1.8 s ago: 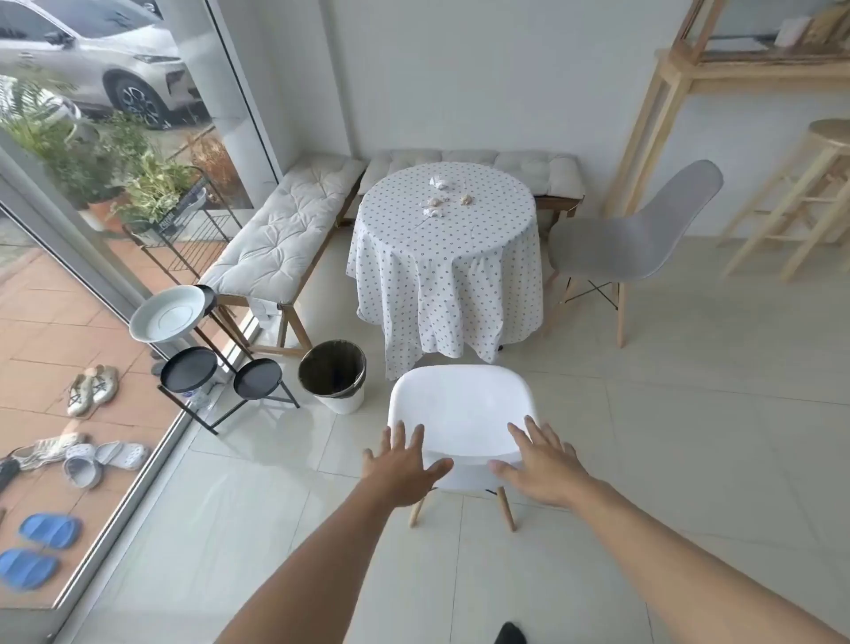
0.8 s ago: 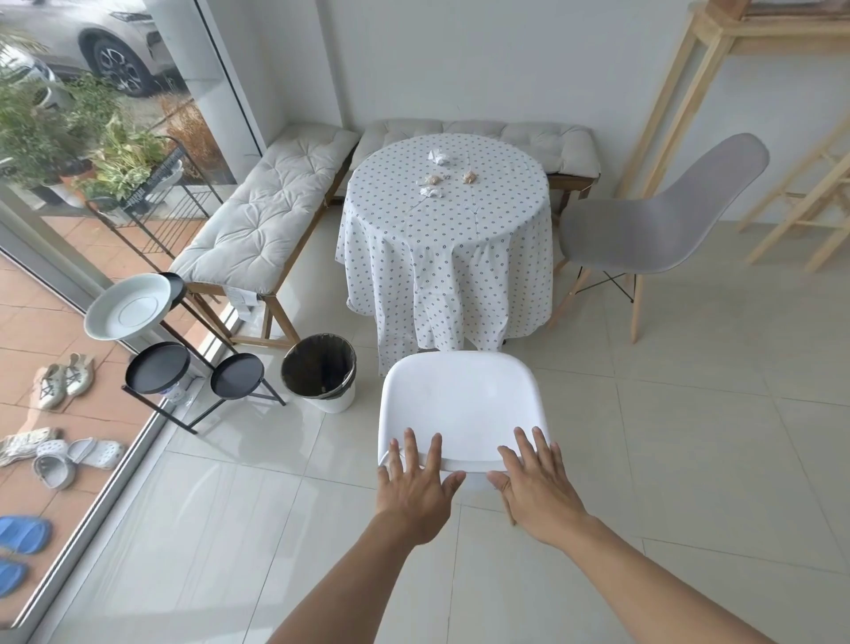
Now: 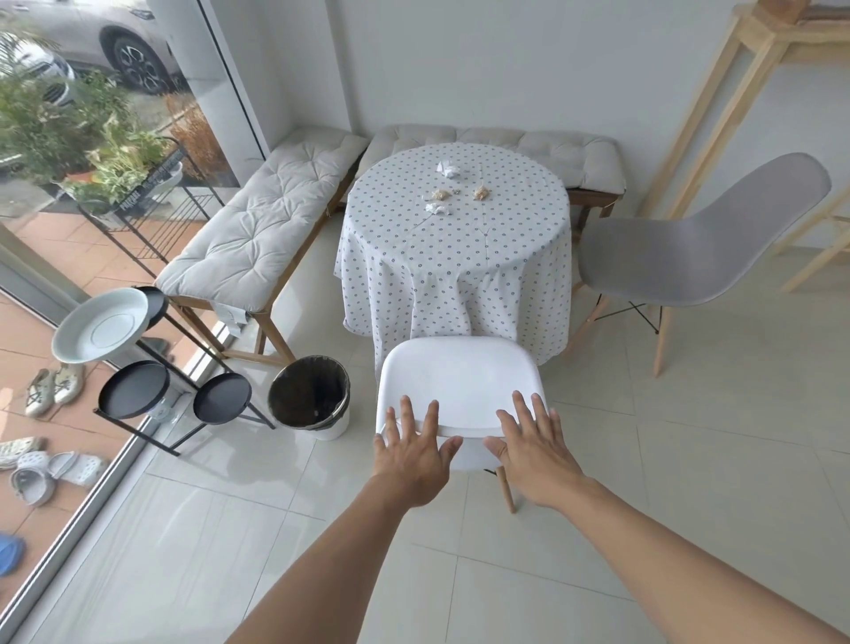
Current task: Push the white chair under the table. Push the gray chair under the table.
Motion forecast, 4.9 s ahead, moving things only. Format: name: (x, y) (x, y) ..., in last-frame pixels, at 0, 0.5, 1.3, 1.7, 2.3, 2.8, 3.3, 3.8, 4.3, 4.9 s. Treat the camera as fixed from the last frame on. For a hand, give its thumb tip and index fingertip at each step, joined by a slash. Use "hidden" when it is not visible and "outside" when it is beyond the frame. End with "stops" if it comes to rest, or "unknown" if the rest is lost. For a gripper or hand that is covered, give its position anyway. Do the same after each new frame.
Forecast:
white chair: (460, 401) (455, 355) (467, 316) (485, 330) stops
gray chair: (677, 258) (677, 258) (677, 258) (677, 258) (677, 258) (677, 258) (677, 258) (677, 258) (669, 251) (646, 250)
left hand: (453, 435)/(430, 401) (449, 365)/(429, 342) (460, 308)/(445, 294) (585, 264)/(555, 242) (781, 193)/(742, 172) (743, 158)/(706, 149) (772, 146)/(732, 142) (831, 170)/(791, 173) (831, 171)/(795, 187) (790, 168)/(759, 183)
right hand: (493, 436)/(504, 411) (481, 366)/(492, 347) (493, 306)/(500, 290) (663, 263)/(662, 244) (849, 179)/(840, 164) (793, 136)/(779, 128) (788, 129)/(760, 126) (826, 151)/(791, 151) (823, 167)/(785, 175) (790, 160)/(752, 162)

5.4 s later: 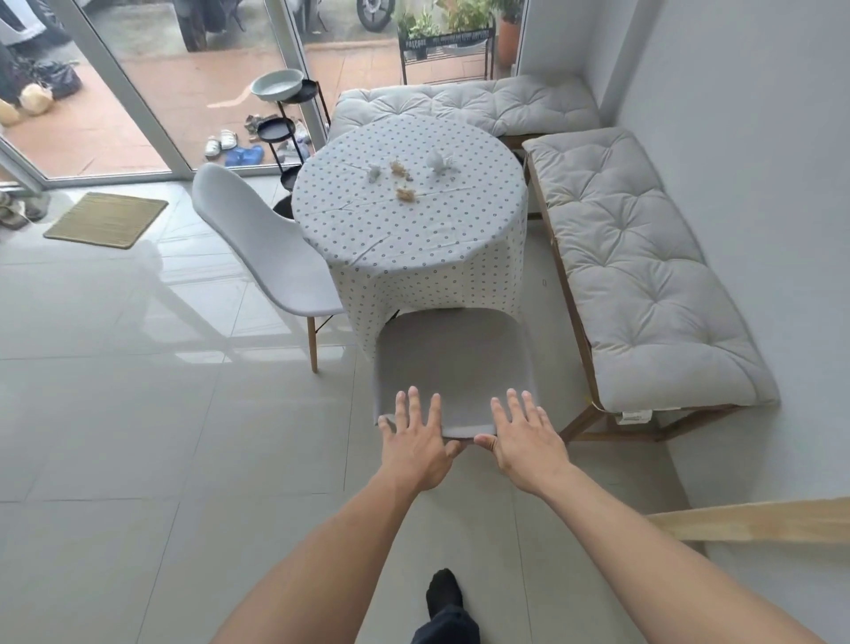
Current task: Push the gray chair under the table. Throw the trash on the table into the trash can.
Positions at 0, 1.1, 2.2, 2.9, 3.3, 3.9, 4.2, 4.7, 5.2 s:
gray chair: (454, 380) (448, 333) (471, 348) stops
large crumpled white tissue: (441, 165) (441, 165) (441, 165) (441, 165) (441, 165) (439, 162) (432, 167) (389, 155) (266, 127)
small crumpled white tissue: (373, 171) (373, 171) (373, 171) (374, 163) (381, 155) hidden hidden hidden hidden
crumpled brown paper scrap: (405, 195) (405, 195) (405, 195) (398, 194) (423, 178) (425, 171) (420, 174) (376, 159) (248, 128)
left hand: (465, 436)/(431, 395) (432, 350)/(415, 316) (322, 206)/(329, 176) (366, 174)/(383, 166) (370, 161)/(383, 159) (400, 179)/(409, 180) (384, 172)/(390, 174) (329, 146)/(327, 151) (213, 113)/(211, 120)
right hand: (478, 432)/(498, 396) (471, 331)/(490, 301) (381, 195)/(409, 190) (408, 199)/(403, 194) (431, 183)/(428, 182) (431, 174)/(430, 172) (424, 175)/(425, 173) (378, 162)/(379, 160) (247, 131)/(251, 132)

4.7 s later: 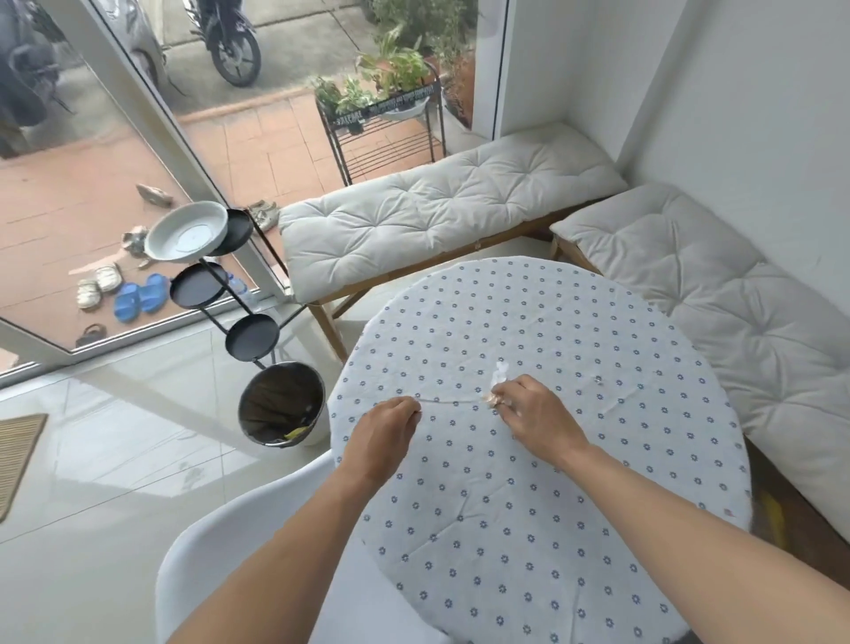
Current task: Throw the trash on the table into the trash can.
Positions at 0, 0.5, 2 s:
large crumpled white tissue: (501, 374) (304, 452) (276, 393)
crumpled brown paper scrap: (493, 398) (270, 482) (259, 402)
left hand: (413, 412)/(410, 420) (178, 484)/(176, 496) (257, 387)/(260, 377)
right hand: (501, 405)/(495, 394) (271, 491)/(275, 480) (271, 401)/(287, 392)

